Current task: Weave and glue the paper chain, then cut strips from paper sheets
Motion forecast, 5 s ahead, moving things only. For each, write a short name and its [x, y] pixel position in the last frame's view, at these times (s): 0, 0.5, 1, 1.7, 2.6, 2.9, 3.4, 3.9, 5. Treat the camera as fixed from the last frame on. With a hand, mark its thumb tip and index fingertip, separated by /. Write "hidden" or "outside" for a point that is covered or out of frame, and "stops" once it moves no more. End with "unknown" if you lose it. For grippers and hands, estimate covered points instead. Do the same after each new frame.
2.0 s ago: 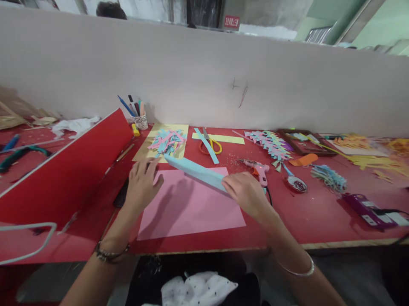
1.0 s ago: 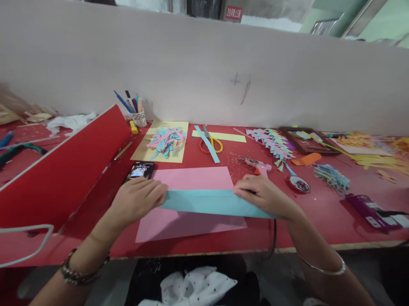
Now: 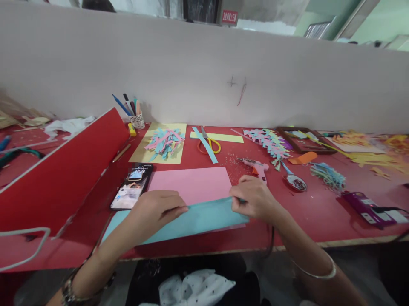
light blue paper sheet: [185, 221] [191, 224] [193, 213] [195, 213] [202, 194] [202, 193] [201, 189] stops
left hand: [191, 204]/[185, 215] [199, 207]/[193, 216] [181, 200]/[180, 207] [152, 201]/[152, 210] [162, 219]/[177, 216] [175, 222]/[181, 214] [178, 214]/[177, 221] [171, 211]/[167, 218] [170, 232]/[179, 221]
right hand: [234, 195]/[234, 206] [214, 204]/[218, 208] [215, 202]/[223, 212] [230, 197]/[237, 207] [204, 225]/[202, 217] [195, 222]/[193, 216] [189, 216]/[192, 218] [190, 213]/[194, 216] [193, 214]/[197, 216]

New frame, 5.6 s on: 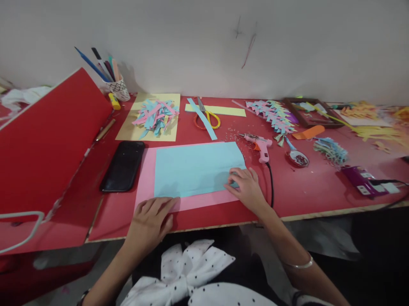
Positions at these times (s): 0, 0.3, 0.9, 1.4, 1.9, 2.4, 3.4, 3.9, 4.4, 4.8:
light blue paper sheet: [198, 168] [198, 169] [200, 169] [200, 165] [188, 180] [187, 189] [190, 163] [187, 174] [169, 175] [177, 165]
left hand: [168, 212]/[177, 199] [160, 213]/[169, 199] [174, 201]/[172, 195] [201, 178]/[196, 182] [175, 172]/[168, 179] [173, 170]/[165, 178] [59, 137]/[81, 149] [187, 169]/[176, 176] [148, 169]/[158, 170] [154, 167]/[164, 172]
right hand: [226, 183]/[228, 187] [241, 182]/[243, 186] [242, 182]/[236, 179] [209, 176]/[209, 181] [246, 160]/[246, 170] [213, 177]/[215, 179] [241, 151]/[232, 157] [199, 162]/[195, 167] [239, 149]/[235, 159] [213, 163]/[209, 159]

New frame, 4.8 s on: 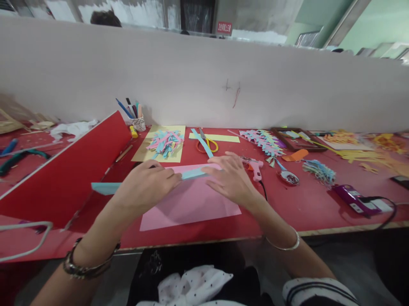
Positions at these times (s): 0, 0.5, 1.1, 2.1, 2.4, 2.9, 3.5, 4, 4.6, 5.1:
light blue paper sheet: [183, 176] [189, 196] [198, 219] [200, 220] [205, 219] [212, 228] [208, 227] stops
left hand: [166, 176]/[172, 183] [180, 192]/[176, 199] [158, 194]/[161, 183] [167, 173]/[164, 181] [168, 176]/[167, 182] [183, 193]/[180, 200] [171, 209]/[171, 206] [171, 209]/[171, 198] [172, 208]/[171, 194] [174, 208]/[169, 193]
right hand: [210, 175]/[206, 172] [206, 189]/[206, 190] [225, 180]/[218, 184] [208, 190]/[220, 192] [210, 189]/[221, 192] [194, 195]/[196, 187] [190, 196]/[189, 195] [172, 194]/[173, 192] [172, 187]/[177, 191] [172, 188]/[177, 189]

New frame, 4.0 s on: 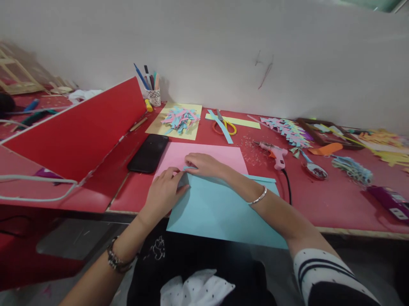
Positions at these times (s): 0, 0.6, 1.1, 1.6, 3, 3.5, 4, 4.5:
narrow light blue paper strip: hidden hidden hidden hidden [203, 169] [209, 168] [215, 173] [211, 170]
left hand: [184, 184]/[183, 174] [184, 184]/[183, 170] [187, 183]/[182, 168] [186, 184]/[183, 168] [196, 183]/[198, 171] [200, 184]/[202, 170] stops
right hand: [185, 170]/[187, 168] [185, 163]/[190, 168] [186, 163]/[191, 165] [186, 160]/[193, 163] [200, 164]/[202, 167] [201, 166]/[207, 168] [209, 162]/[212, 167] [204, 169]/[209, 171]

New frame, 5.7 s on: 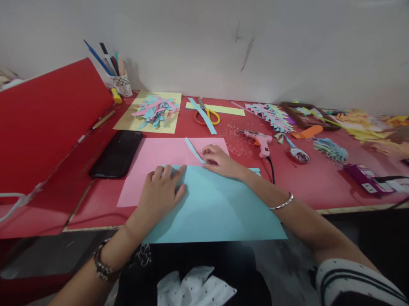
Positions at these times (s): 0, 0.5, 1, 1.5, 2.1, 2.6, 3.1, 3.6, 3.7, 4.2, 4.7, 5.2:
light blue paper sheet: [208, 205] [208, 205] [207, 205] [207, 205] [207, 205] [207, 205] [207, 205] [200, 206] [197, 208] [194, 209] stops
narrow light blue paper strip: [203, 162] [211, 158] [213, 160] [215, 155] [216, 158] [223, 148] [219, 149] [220, 148] [218, 147] [212, 147] [218, 143] [214, 145]
left hand: [181, 183]/[183, 167] [181, 183]/[183, 167] [181, 183]/[183, 168] [181, 182]/[182, 167] [180, 183]/[182, 168] [181, 183]/[182, 167] [181, 183]/[182, 167] [177, 185]/[174, 168] [174, 186]/[171, 169] [169, 185]/[167, 169] stops
right hand: [201, 166]/[207, 168] [205, 161]/[211, 163] [213, 165]/[214, 168] [214, 161]/[217, 165] [223, 166]/[224, 170] [226, 163]/[227, 165] [231, 165]/[237, 170] [231, 170]/[236, 171] [229, 169]/[234, 171] [226, 166]/[234, 170] [232, 165]/[239, 166] [232, 161]/[241, 168]

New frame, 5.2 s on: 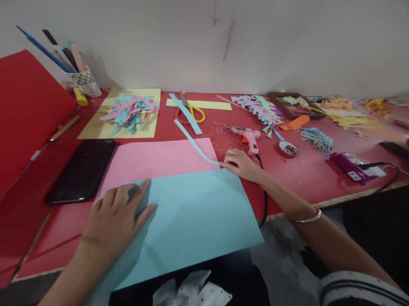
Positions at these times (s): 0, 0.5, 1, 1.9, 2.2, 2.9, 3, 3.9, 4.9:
light blue paper sheet: [180, 223] [180, 223] [180, 221] [182, 212] [186, 213] [181, 215] [183, 214] [173, 159] hidden
narrow light blue paper strip: [197, 149] [198, 147] [204, 137] [197, 92] [191, 18] [174, 102] stops
left hand: [150, 202]/[146, 182] [148, 201]/[143, 182] [149, 200]/[145, 181] [147, 194]/[148, 177] [147, 194]/[149, 178] [145, 195]/[139, 174] [143, 195]/[139, 174] [102, 191]/[116, 164] unknown
right hand: [220, 163]/[229, 169] [225, 165]/[232, 168] [233, 153]/[232, 158] [207, 45]/[202, 60] [199, 0]/outside [184, 122]/[185, 124] [182, 132]/[182, 128] [209, 135]/[207, 137] [189, 237]/[180, 196]

